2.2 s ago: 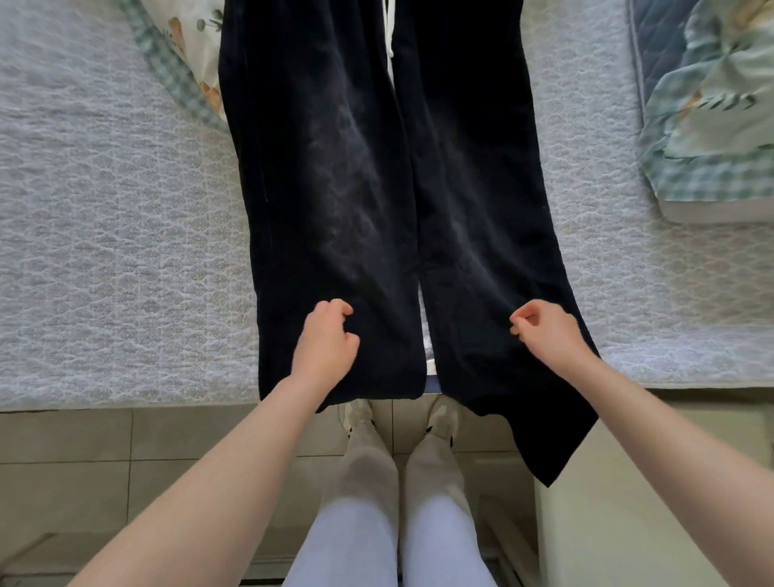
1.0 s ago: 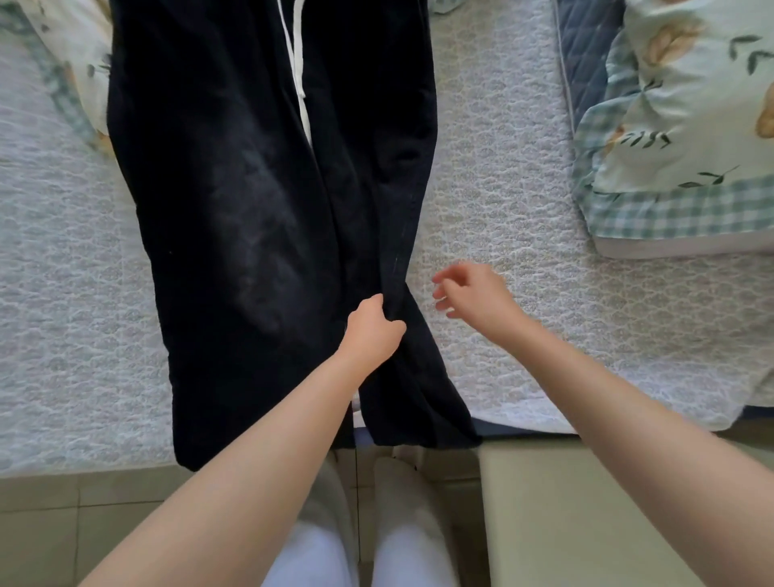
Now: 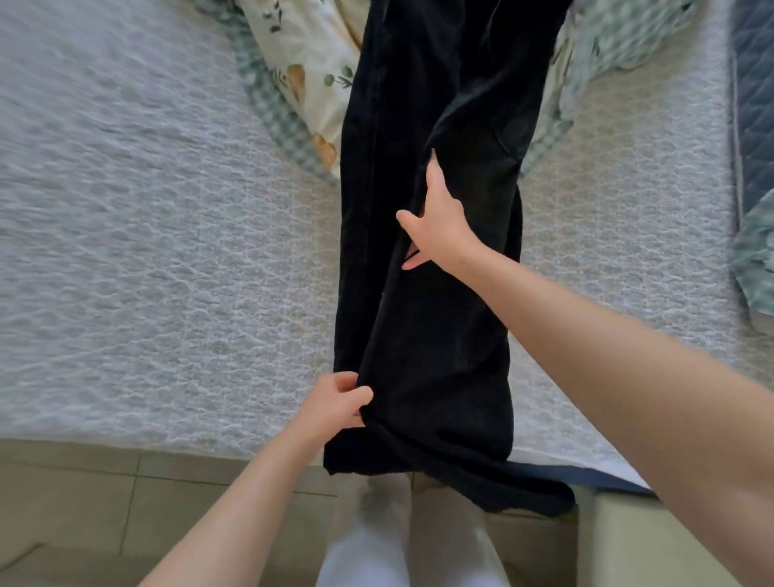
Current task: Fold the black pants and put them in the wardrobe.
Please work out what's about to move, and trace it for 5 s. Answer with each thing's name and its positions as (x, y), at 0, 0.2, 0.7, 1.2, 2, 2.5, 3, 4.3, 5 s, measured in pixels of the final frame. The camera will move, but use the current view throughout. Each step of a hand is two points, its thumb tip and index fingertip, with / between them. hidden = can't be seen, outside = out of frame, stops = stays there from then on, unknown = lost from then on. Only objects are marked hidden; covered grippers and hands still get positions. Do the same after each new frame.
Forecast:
black pants: (435, 230) (432, 238) (425, 251) (432, 248) (434, 251) (431, 225) (435, 202) (429, 166) (429, 182)
left hand: (365, 400)/(380, 396) (372, 430)/(392, 417) (330, 463)/(338, 456) (350, 429)/(350, 456) (347, 457)/(341, 453) (390, 262)/(382, 253) (426, 123)/(417, 116) outside outside
right hand: (403, 214)/(432, 145) (383, 216)/(419, 149) (373, 223)/(409, 162) (490, 382)/(499, 372) (504, 416)/(511, 423) (496, 285)/(511, 277) (493, 13)/(507, 23) outside (551, 13)/(540, 43)

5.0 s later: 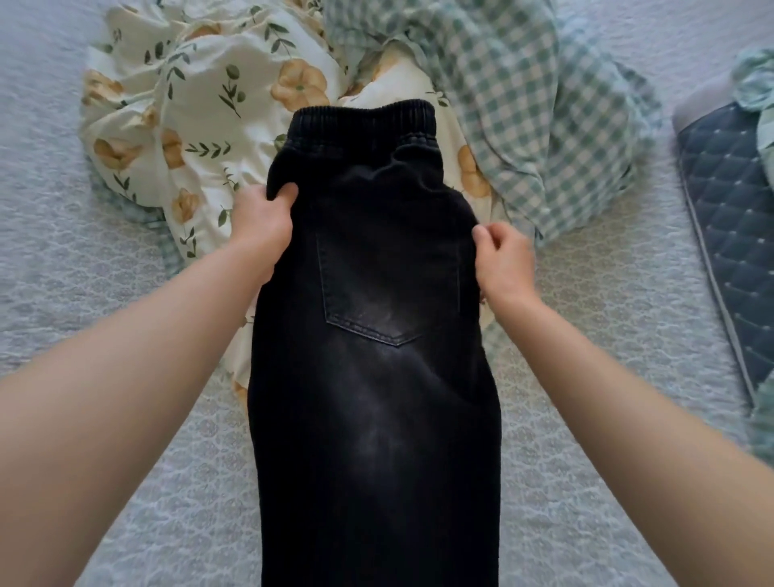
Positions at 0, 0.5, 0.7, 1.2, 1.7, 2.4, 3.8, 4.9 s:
black pants: (375, 387) (374, 381) (374, 391) (378, 416) (382, 427) (372, 436) (376, 515) outside
left hand: (292, 180)/(302, 193) (303, 184)/(303, 205) (274, 234)/(285, 238) (277, 392)/(272, 384) (262, 394)/(263, 399) (283, 495)/(281, 486) outside outside
right hand: (478, 224)/(472, 250) (465, 221)/(459, 237) (472, 261)/(458, 281) (487, 385)/(471, 390) (508, 404)/(478, 407) (486, 483)/(468, 483) outside outside

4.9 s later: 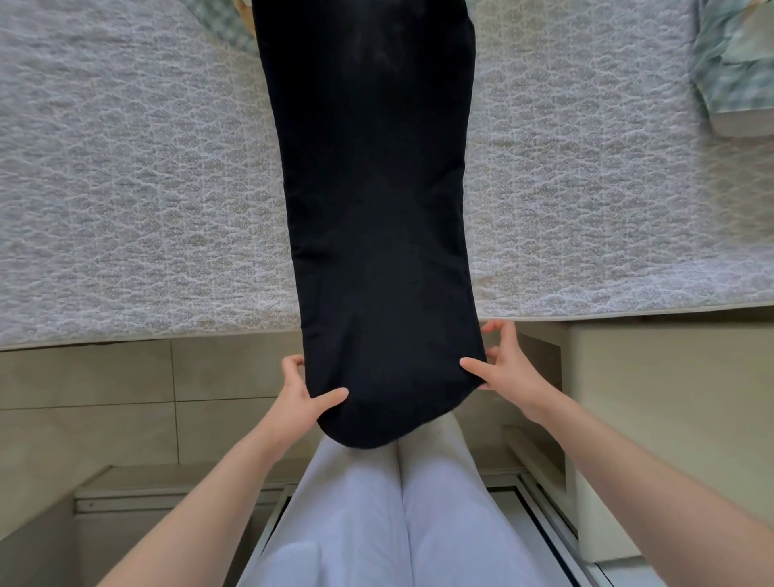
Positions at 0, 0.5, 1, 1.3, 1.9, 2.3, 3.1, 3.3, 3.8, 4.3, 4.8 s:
black pants: (375, 169) (377, 182) (380, 182) (382, 190) (378, 184) (373, 138) (374, 116) (373, 118) (374, 134) (386, 162) (368, 9)
left hand: (345, 390)/(316, 361) (346, 392)/(349, 391) (339, 404)/(344, 398) (345, 413)/(325, 388) (337, 434)/(321, 407) (314, 329)/(318, 300) (326, 297)/(329, 283) (324, 311)/(325, 296) (324, 307)/(313, 323) (329, 343)/(312, 331) (265, 76)/(280, 95)
right hand: (465, 359)/(479, 335) (461, 360)/(469, 374) (471, 369)/(478, 359) (460, 397)/(452, 372) (472, 412)/(465, 403) (472, 300)/(458, 301) (451, 267)/(468, 248) (451, 278)/(456, 281) (464, 300)/(466, 310) (484, 333)/(489, 292) (510, 72)/(488, 118)

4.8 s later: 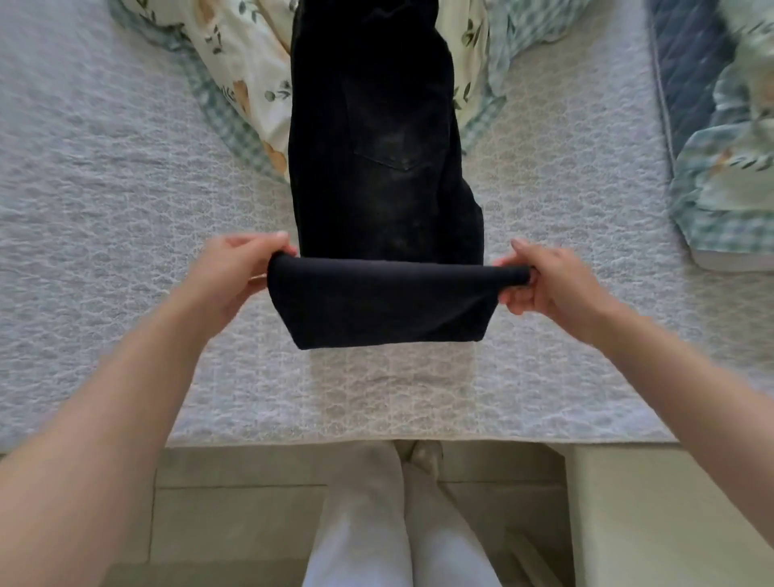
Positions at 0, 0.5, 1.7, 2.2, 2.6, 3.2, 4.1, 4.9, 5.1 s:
black pants: (385, 194) (378, 171) (396, 248) (396, 251) (398, 250) (392, 248) (391, 255) (450, 347) (469, 328)
left hand: (289, 239)/(301, 260) (339, 259)/(334, 257) (328, 320)/(314, 293) (447, 310)/(448, 299) (432, 328)/(438, 323) (443, 289)/(442, 285) (310, 304)/(355, 303) (388, 404)/(419, 386) (381, 360)/(391, 353)
right hand: (509, 241)/(490, 276) (454, 239)/(441, 252) (499, 341)/(492, 343) (465, 291)/(461, 287) (461, 290)/(481, 290) (465, 247)/(433, 295) (465, 301)/(421, 299) (514, 395)/(479, 373) (537, 355)/(527, 362)

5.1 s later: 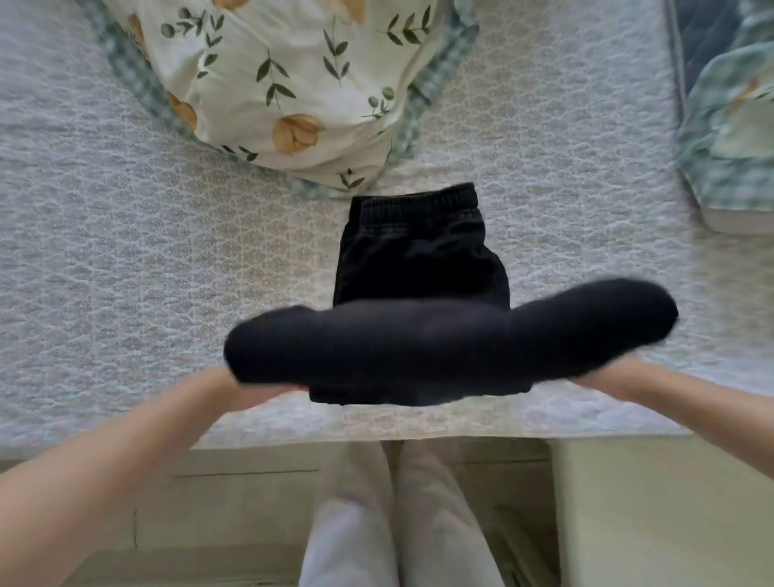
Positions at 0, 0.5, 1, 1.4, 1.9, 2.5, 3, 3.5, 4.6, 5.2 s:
black pants: (429, 315) (419, 273) (417, 286) (418, 286) (419, 309) (156, 549) outside outside hidden hidden
left hand: (329, 354)/(343, 345) (345, 325)/(350, 315) (345, 289)/(335, 289) (353, 261)/(345, 278) (340, 295)/(329, 292) outside outside unknown
right hand: (509, 344)/(498, 352) (507, 300)/(502, 313) (503, 274)/(511, 284) (497, 260)/(496, 283) (511, 273)/(504, 280) (271, 461)/(304, 465) outside unknown

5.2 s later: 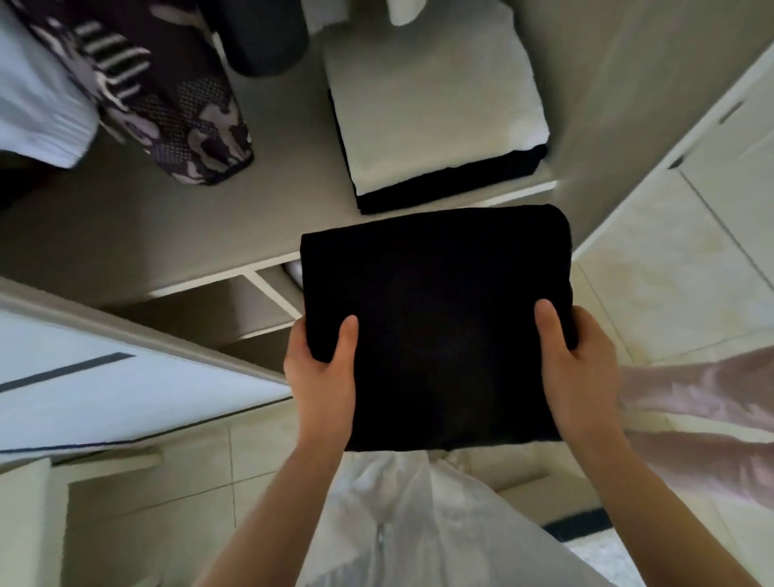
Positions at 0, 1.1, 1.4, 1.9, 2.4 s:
black pants: (440, 329) (419, 45) (420, 72) (418, 77) (434, 68)
left hand: (349, 315)/(338, 309) (324, 29)/outside (344, 61)/(327, 84) (331, 63)/(335, 79) (350, 72)/(327, 35)
right hand: (548, 300)/(535, 329) outside outside/(506, 43) (503, 2)/(515, 15) (524, 27)/outside

